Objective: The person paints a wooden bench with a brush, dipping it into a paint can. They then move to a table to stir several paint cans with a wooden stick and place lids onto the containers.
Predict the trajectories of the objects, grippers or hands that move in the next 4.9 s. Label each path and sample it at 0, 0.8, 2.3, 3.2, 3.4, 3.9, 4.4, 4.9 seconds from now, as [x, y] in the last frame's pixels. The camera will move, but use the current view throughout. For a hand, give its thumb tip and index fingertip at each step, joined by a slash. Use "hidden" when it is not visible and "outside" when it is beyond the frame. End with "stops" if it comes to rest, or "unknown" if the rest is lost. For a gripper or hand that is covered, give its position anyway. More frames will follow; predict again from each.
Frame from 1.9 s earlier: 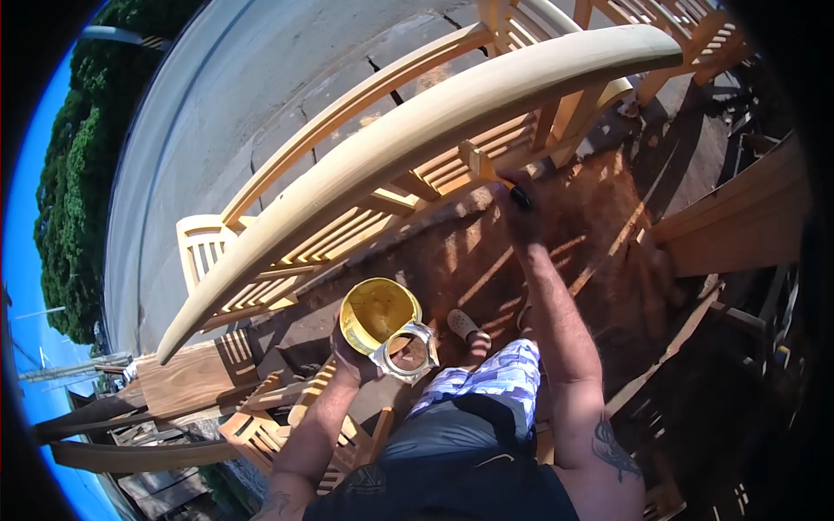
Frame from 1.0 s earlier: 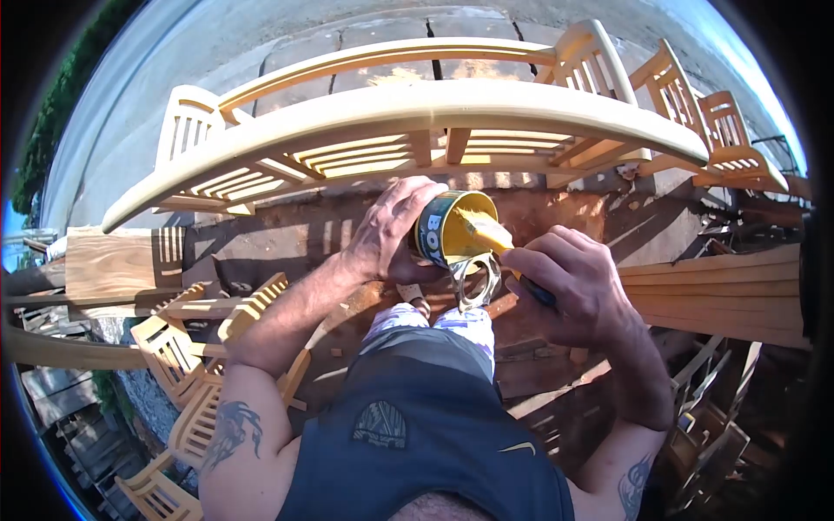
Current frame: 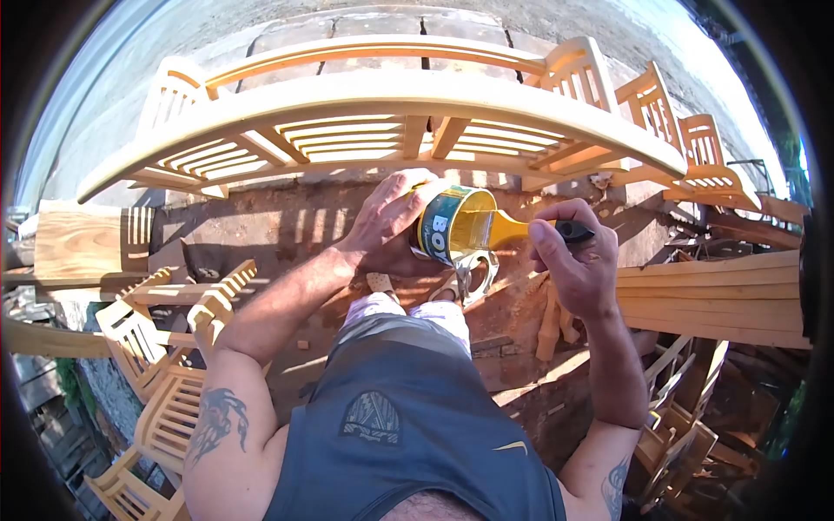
open paint can with yellow interior: [456, 225] [466, 220] [425, 231] stops
yellow paintbrush with black tip: [511, 229] [535, 224] [507, 151] [533, 158] [504, 151] [504, 160] [509, 151] [506, 151]
left hand: [447, 259]/[449, 183] [457, 257]/[457, 182] [432, 268]/[415, 204] [431, 268]/[410, 205] [432, 268]/[412, 207] [432, 269]/[409, 209] [428, 269]/[407, 210] [432, 270]/[413, 212]
right hand: [527, 224]/[535, 220] [586, 219]/[577, 220] [506, 156]/[510, 153] [528, 161]/[534, 158] [505, 158]/[512, 153] [500, 170]/[508, 165] [504, 163]/[513, 157] [510, 157]/[508, 157]

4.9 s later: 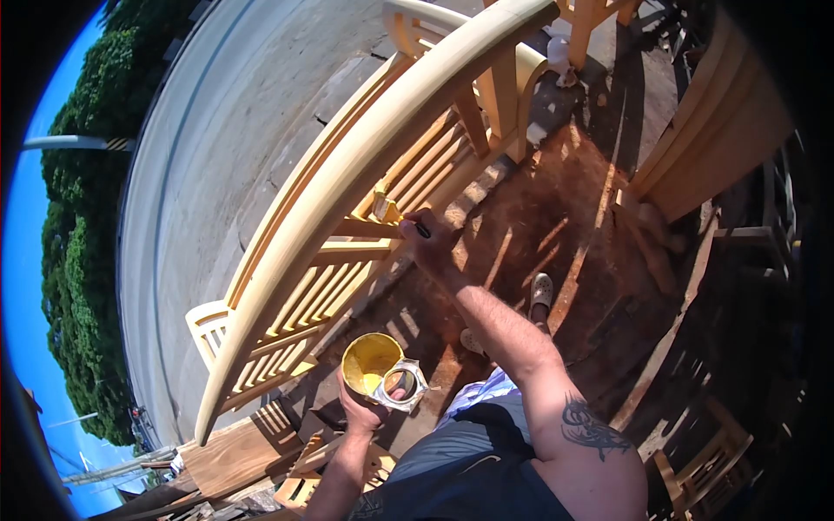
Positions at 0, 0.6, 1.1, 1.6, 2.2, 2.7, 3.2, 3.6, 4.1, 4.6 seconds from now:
open paint can with yellow interior: [374, 366] [377, 365] [373, 367] [376, 364] [379, 361] [381, 363] [378, 364] [377, 363] [385, 360] [392, 355]
yellow paintbrush with black tip: [397, 216] [409, 195] [461, 163] [473, 149] [443, 151] [377, 234] [386, 209] [435, 149] [417, 166] [410, 191]
left hand: [404, 393]/[358, 358] [408, 392]/[359, 357] [405, 393]/[356, 358] [408, 392]/[359, 355] [412, 388]/[364, 351] [413, 392]/[365, 353] [408, 393]/[362, 357] [406, 391]/[358, 352] [415, 390]/[368, 349] [418, 384]/[378, 346]
right hand: [405, 218]/[408, 215] [417, 205]/[422, 198] [451, 168]/[461, 163] [469, 157]/[476, 151] [447, 164]/[454, 158] [384, 253]/[387, 241] [395, 228]/[399, 218] [438, 163]/[445, 153] [429, 176]/[424, 173] [425, 193]/[420, 193]

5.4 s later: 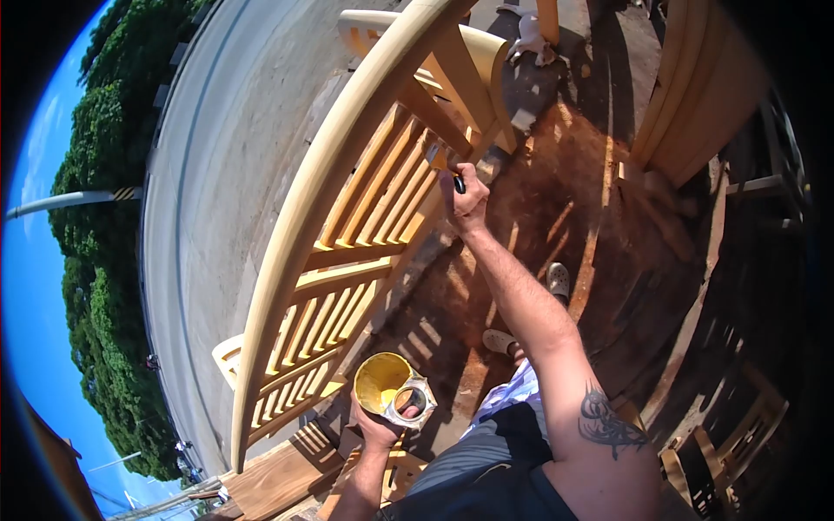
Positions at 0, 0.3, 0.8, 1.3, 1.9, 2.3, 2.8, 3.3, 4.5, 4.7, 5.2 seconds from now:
open paint can with yellow interior: [386, 384] [379, 385] [377, 384] [355, 387] [328, 425] [314, 452] [309, 450] [321, 428] [386, 371] stops
yellow paintbrush with black tip: [446, 164] [406, 190] [407, 191] [418, 206] [301, 464] [314, 470] [302, 458] [390, 386] [410, 195] [443, 148] [428, 149]
left hand: [418, 410]/[370, 377] [412, 409]/[366, 379] [411, 407]/[363, 380] [382, 397]/[318, 378] [361, 436]/[293, 418] [349, 462]/[281, 443] [344, 456]/[273, 444] [363, 451]/[291, 417] [420, 392]/[366, 360] stops
right hand: [444, 174]/[453, 168] [410, 189]/[415, 184] [416, 199]/[415, 188] [425, 211]/[426, 203] [322, 475]/[299, 468] [309, 469]/[310, 465] [282, 455]/[306, 448] [429, 348]/[404, 377] [415, 202]/[418, 191] [440, 154]/[445, 143] [426, 164]/[432, 149]

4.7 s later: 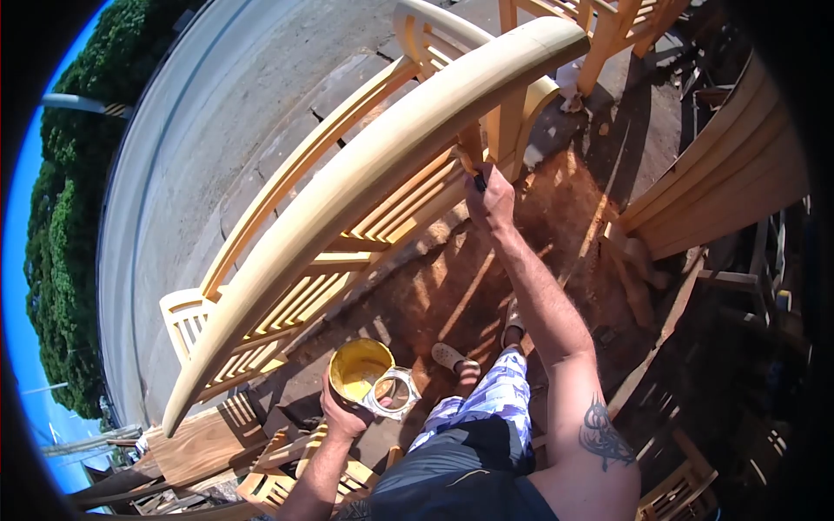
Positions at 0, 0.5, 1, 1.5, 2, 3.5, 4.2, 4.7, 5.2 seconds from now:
yellow paintbrush with black tip: [473, 169] [457, 165] [453, 170] [460, 163] [462, 163] [427, 201] [469, 192] [446, 191] [485, 188]
right hand: [469, 175]/[476, 166] [451, 179]/[460, 167] [451, 197]/[451, 183] [456, 189]/[458, 181] [455, 190]/[461, 182] [436, 213]/[437, 193] [464, 200]/[472, 192] [469, 201]/[458, 198] [502, 196]/[493, 192]

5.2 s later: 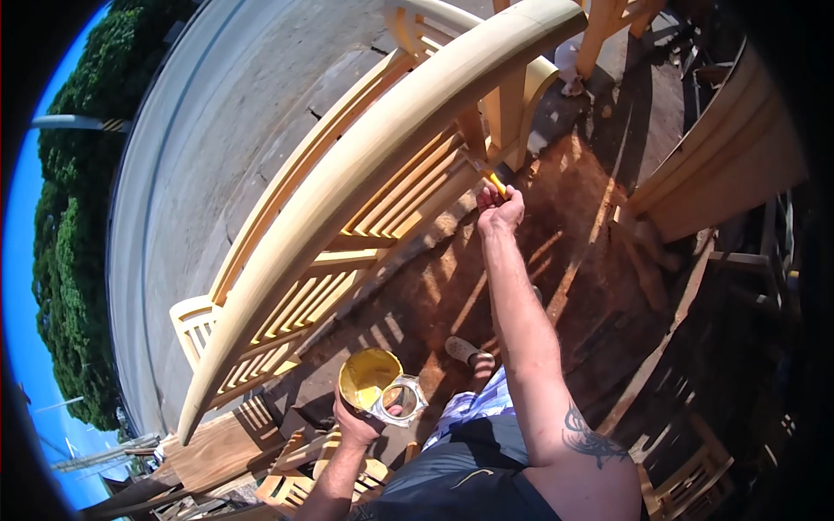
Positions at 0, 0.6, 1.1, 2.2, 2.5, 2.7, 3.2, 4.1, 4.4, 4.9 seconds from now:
open paint can with yellow interior: [371, 382] [370, 384] [372, 383] [367, 383] [363, 383] [367, 382] [340, 390] [311, 439] [315, 426] [333, 403]
yellow paintbrush with black tip: [490, 177] [420, 213] [390, 226] [370, 238] [414, 200] [371, 239] [378, 267] [314, 438] [313, 436] [427, 348]
left hand: [403, 409]/[357, 369] [402, 409]/[355, 372] [401, 409]/[357, 373] [396, 405]/[350, 368] [393, 407]/[348, 371] [397, 407]/[352, 369] [364, 410]/[308, 379] [344, 447]/[275, 429] [346, 438]/[276, 418] [365, 423]/[297, 392]
right hand: [508, 184]/[498, 180] [445, 215]/[437, 216] [415, 217]/[409, 222] [369, 237]/[375, 231] [406, 205]/[415, 200] [371, 242]/[376, 232] [404, 268]/[402, 257] [312, 442]/[315, 432] [315, 430]/[326, 423] [489, 328]/[462, 340]

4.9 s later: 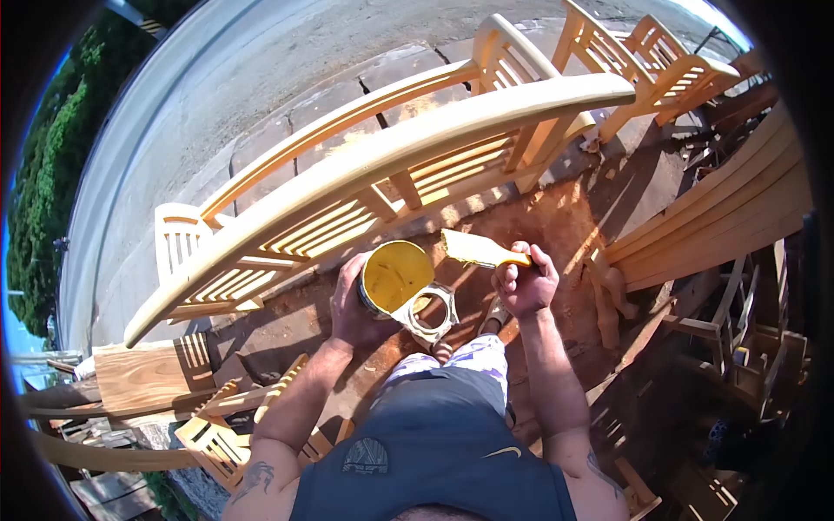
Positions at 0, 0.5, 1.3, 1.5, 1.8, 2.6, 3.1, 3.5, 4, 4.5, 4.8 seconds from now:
open paint can with yellow interior: [396, 279] [385, 292] stops
yellow paintbrush with black tip: [486, 253] [469, 204] [433, 182] [464, 170] [443, 176] [500, 161] [470, 166] [501, 163] [485, 159] [462, 166] [510, 155]
left hand: [412, 310]/[371, 255] [402, 324]/[360, 273] [402, 327]/[360, 276] [400, 326]/[359, 277] [401, 325]/[359, 275] [398, 327]/[357, 281] [402, 328]/[361, 279] stops
right hand: [536, 246]/[518, 248] [480, 206]/[477, 205] [436, 185]/[441, 180] [461, 173]/[467, 171] [443, 176]/[449, 173] [495, 160]/[499, 162] [467, 167]/[471, 165] [494, 165]/[498, 163] [493, 157]/[492, 159] [464, 167]/[464, 165] [505, 157]/[511, 151]

